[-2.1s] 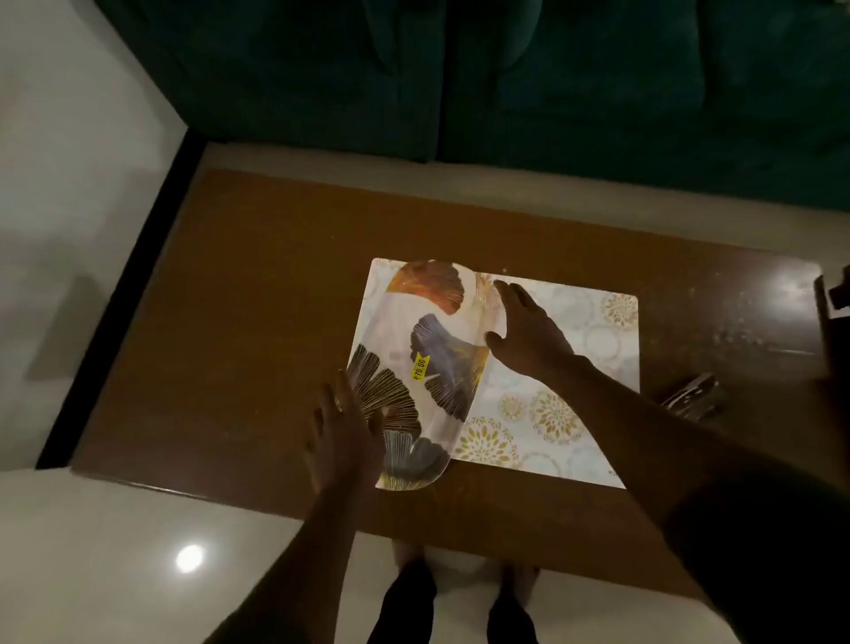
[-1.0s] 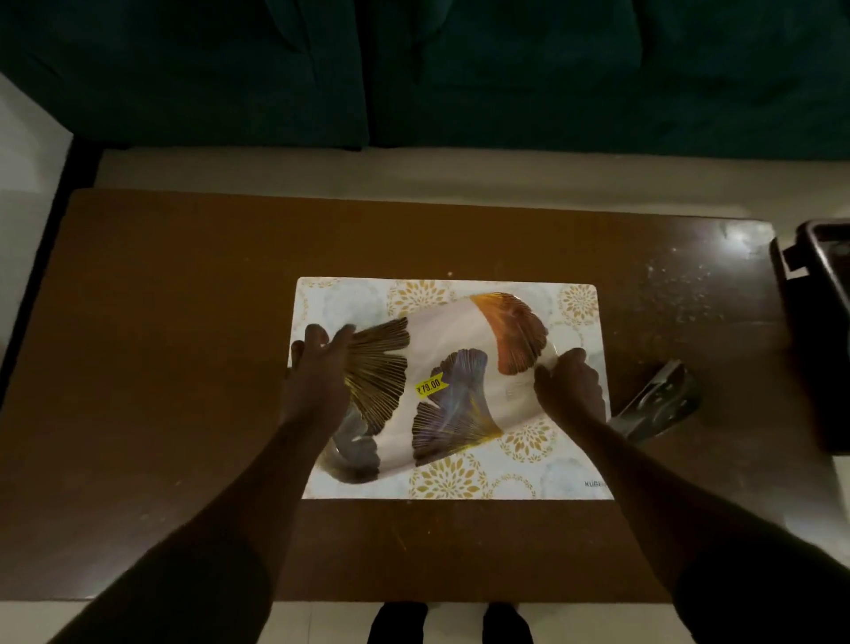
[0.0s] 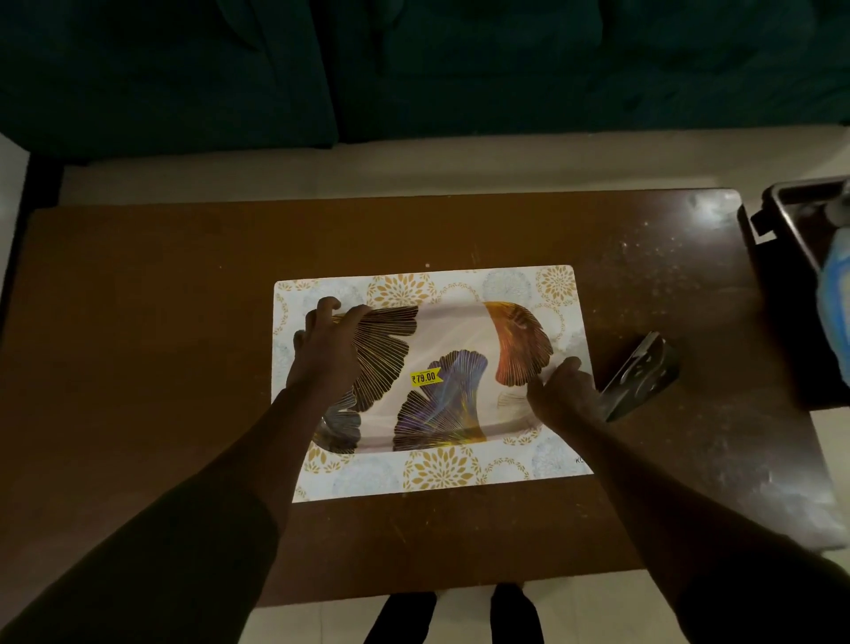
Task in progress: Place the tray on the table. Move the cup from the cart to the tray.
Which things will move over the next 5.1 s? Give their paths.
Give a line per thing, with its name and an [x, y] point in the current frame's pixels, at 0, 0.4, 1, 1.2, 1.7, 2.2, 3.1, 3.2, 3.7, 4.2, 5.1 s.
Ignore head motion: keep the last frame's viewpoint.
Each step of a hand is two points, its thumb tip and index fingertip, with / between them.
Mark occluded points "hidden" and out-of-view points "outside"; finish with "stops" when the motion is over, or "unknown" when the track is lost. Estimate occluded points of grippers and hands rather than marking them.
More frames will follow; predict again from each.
metal napkin holder: [640, 377] [630, 393] [626, 368] [618, 372] [616, 362] stops
small white cup: hidden outside outside outside outside outside outside outside outside outside [393, 332]
small white cup: hidden outside outside outside outside outside outside outside outside outside [449, 327]
left hand: [344, 350]/[362, 306] [413, 343]/[420, 299] [579, 350]/[576, 310] [584, 344]/[578, 304] [675, 291]/[654, 266] outside/[848, 220] outside outside outside outside/[834, 114] [424, 329]/[366, 326]
right hand: [530, 381]/[557, 371] [639, 329]/[680, 311] [612, 373]/[633, 322] [602, 381]/[622, 330] [780, 289]/[769, 289] outside outside outside outside outside [478, 344]/[429, 312]

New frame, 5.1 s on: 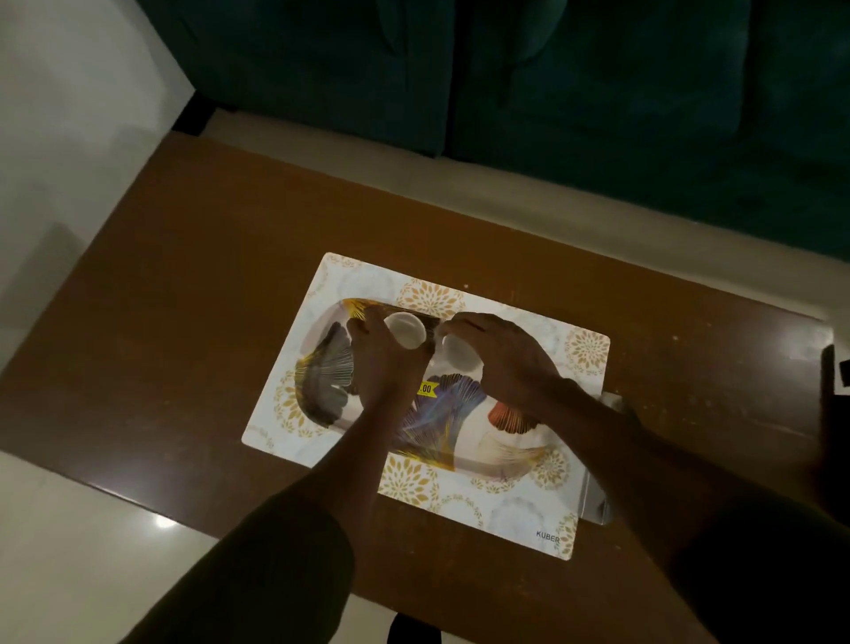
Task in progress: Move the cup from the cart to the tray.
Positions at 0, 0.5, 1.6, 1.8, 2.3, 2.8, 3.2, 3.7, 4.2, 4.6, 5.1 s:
small white cup: outside outside outside outside outside outside outside outside outside outside [457, 430]
small white cup: outside outside outside outside outside outside outside outside outside outside [536, 432]
left hand: [436, 342]/[384, 318] [387, 365]/[413, 299] [408, 362]/[410, 311] [417, 360]/[411, 311] [442, 306]/[434, 254] [829, 348]/[832, 294] outside outside outside outside [489, 456]/[435, 387]
right hand: [481, 376]/[445, 328] [454, 380]/[499, 332] [428, 375]/[478, 339] [425, 377]/[479, 339] [594, 266]/[629, 247] outside outside outside outside outside [554, 466]/[536, 399]

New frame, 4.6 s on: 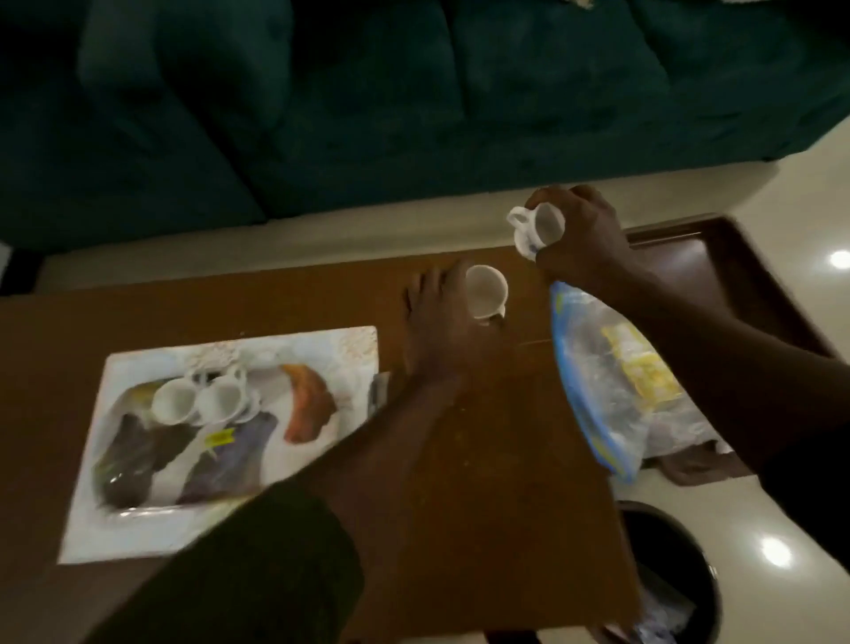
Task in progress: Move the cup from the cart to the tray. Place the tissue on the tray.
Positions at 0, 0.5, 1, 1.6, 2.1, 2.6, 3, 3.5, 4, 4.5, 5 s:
small white cup: [175, 402] [175, 402] [175, 402] [175, 402] [175, 402] [175, 402] [186, 398] [210, 396] [203, 398] stops
small white cup: [483, 292] [182, 462] [184, 447] [192, 458] [173, 461] [168, 465] stops
small white cup: [539, 228] [273, 440] [232, 463] [241, 462] [231, 456] [213, 456] stops
left hand: [502, 315]/[473, 268] [209, 480]/[149, 441] [168, 480]/[168, 478] [174, 468]/[176, 462] [137, 463]/[145, 445] [133, 466]/[133, 445] [125, 428]/[145, 382] [125, 439]/[150, 398] [196, 359]/[202, 325] [553, 316]/[561, 278] [761, 407]/[766, 373]
right hand: [538, 252]/[538, 210] [286, 461]/[253, 413] [249, 478]/[203, 446] [252, 480]/[217, 442] [217, 483]/[227, 429] [199, 480]/[210, 435] [224, 405]/[231, 371] [218, 406]/[230, 367] [302, 342]/[311, 302] [677, 320]/[685, 293] [845, 434]/[844, 408]

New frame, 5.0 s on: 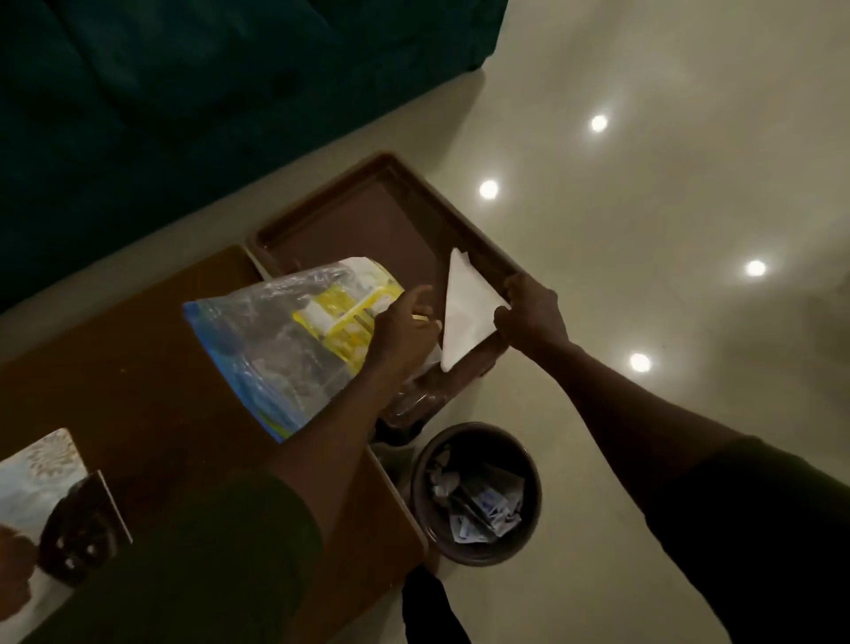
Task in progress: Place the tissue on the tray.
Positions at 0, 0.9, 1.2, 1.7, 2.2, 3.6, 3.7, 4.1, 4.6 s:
folded white tissues: [470, 309] [467, 291] [471, 308] [451, 273] [273, 334] [12, 579] [15, 580] [18, 596] outside
left hand: [434, 324]/[433, 290] [469, 325]/[451, 295] [468, 303]/[444, 290] [424, 252]/[438, 267] [236, 258]/[239, 255] [69, 586]/[102, 593] [77, 592]/[115, 599] [54, 607]/[119, 608] outside/[22, 591]
right hand: [506, 311]/[505, 288] [485, 319]/[496, 279] [484, 310]/[495, 275] [454, 252]/[453, 246] [252, 310]/[254, 299] [25, 505]/[46, 463] [29, 506]/[43, 470] [32, 518]/[47, 478] [27, 508]/[32, 506]

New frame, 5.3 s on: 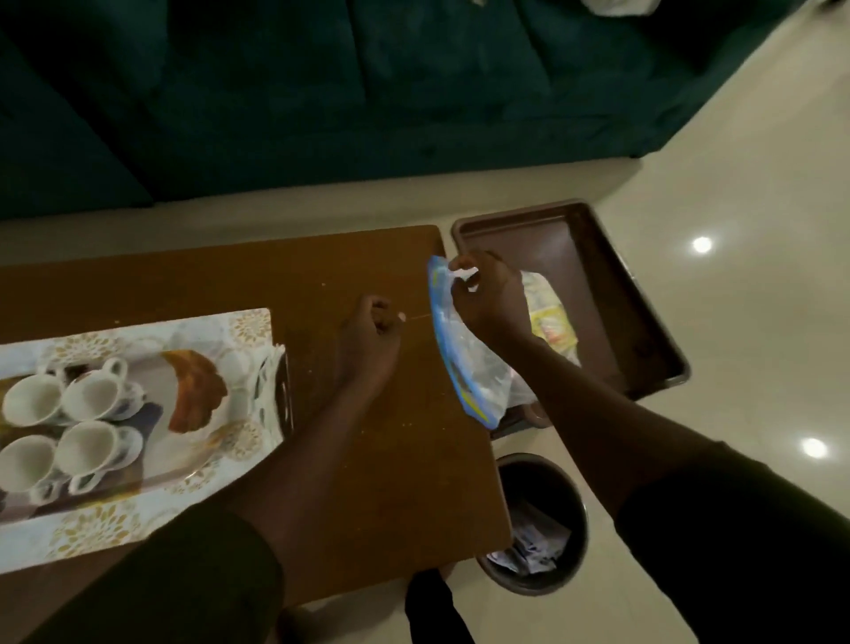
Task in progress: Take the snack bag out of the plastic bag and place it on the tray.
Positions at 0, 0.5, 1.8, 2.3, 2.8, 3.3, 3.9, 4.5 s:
clear zip bag with blue seal: [494, 345] [513, 335] [364, 344] [403, 364] [433, 333] [429, 267] [472, 267] [473, 271]
yellow Zoff snack packet: [547, 319] [547, 319] [356, 362] [379, 373] [460, 313] [562, 232] [552, 342] [551, 344]
yellow Zoff snack packet: hidden hidden hidden hidden [392, 372] [426, 285] [450, 289] [448, 288]
left hand: [402, 310]/[391, 301] [475, 333]/[465, 328] [340, 314]/[338, 317] [367, 331]/[378, 332] [392, 277]/[397, 278] [391, 232]/[400, 231] [440, 235]/[450, 232] [430, 237]/[442, 241]
right hand: [461, 286]/[454, 273] [516, 315]/[525, 309] [348, 284]/[358, 276] [354, 369]/[388, 347] [498, 278]/[526, 269] [577, 240]/[567, 223] [561, 352]/[584, 364] [439, 270]/[440, 275]

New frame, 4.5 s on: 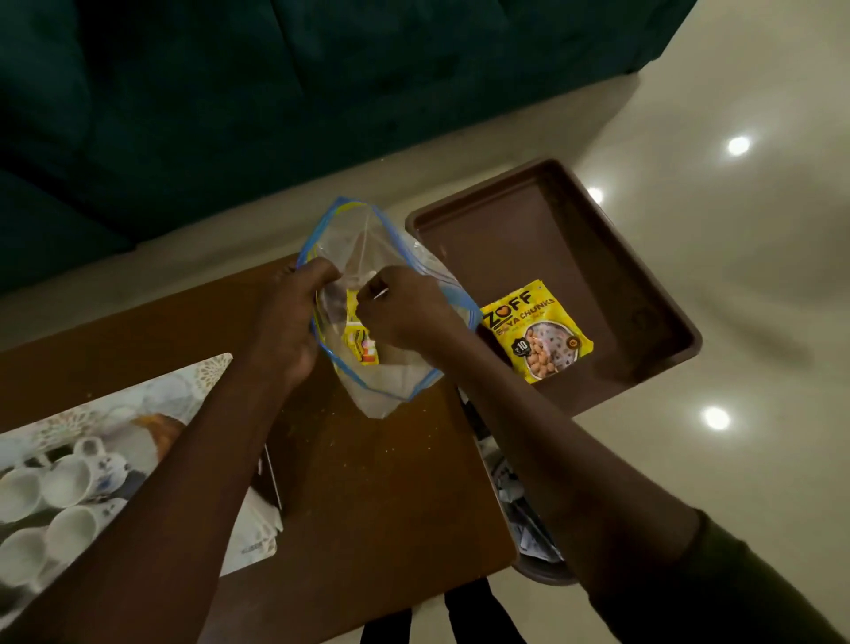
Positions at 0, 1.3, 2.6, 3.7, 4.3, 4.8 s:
clear zip bag with blue seal: [382, 308] [307, 320] [451, 313] [386, 451] [404, 464] [422, 407]
yellow Zoff snack packet: [360, 332] [341, 194] [602, 294] [583, 321] stops
left hand: [338, 271]/[346, 277] [264, 290]/[263, 297] [436, 283]/[444, 291] [332, 365]/[273, 306] [399, 333]/[385, 336] [358, 394]/[307, 367]
right hand: [357, 305]/[365, 305] [374, 173]/[363, 167] [608, 311]/[629, 283] [424, 394]/[416, 374] [409, 409]/[417, 396] [477, 356]/[460, 348]

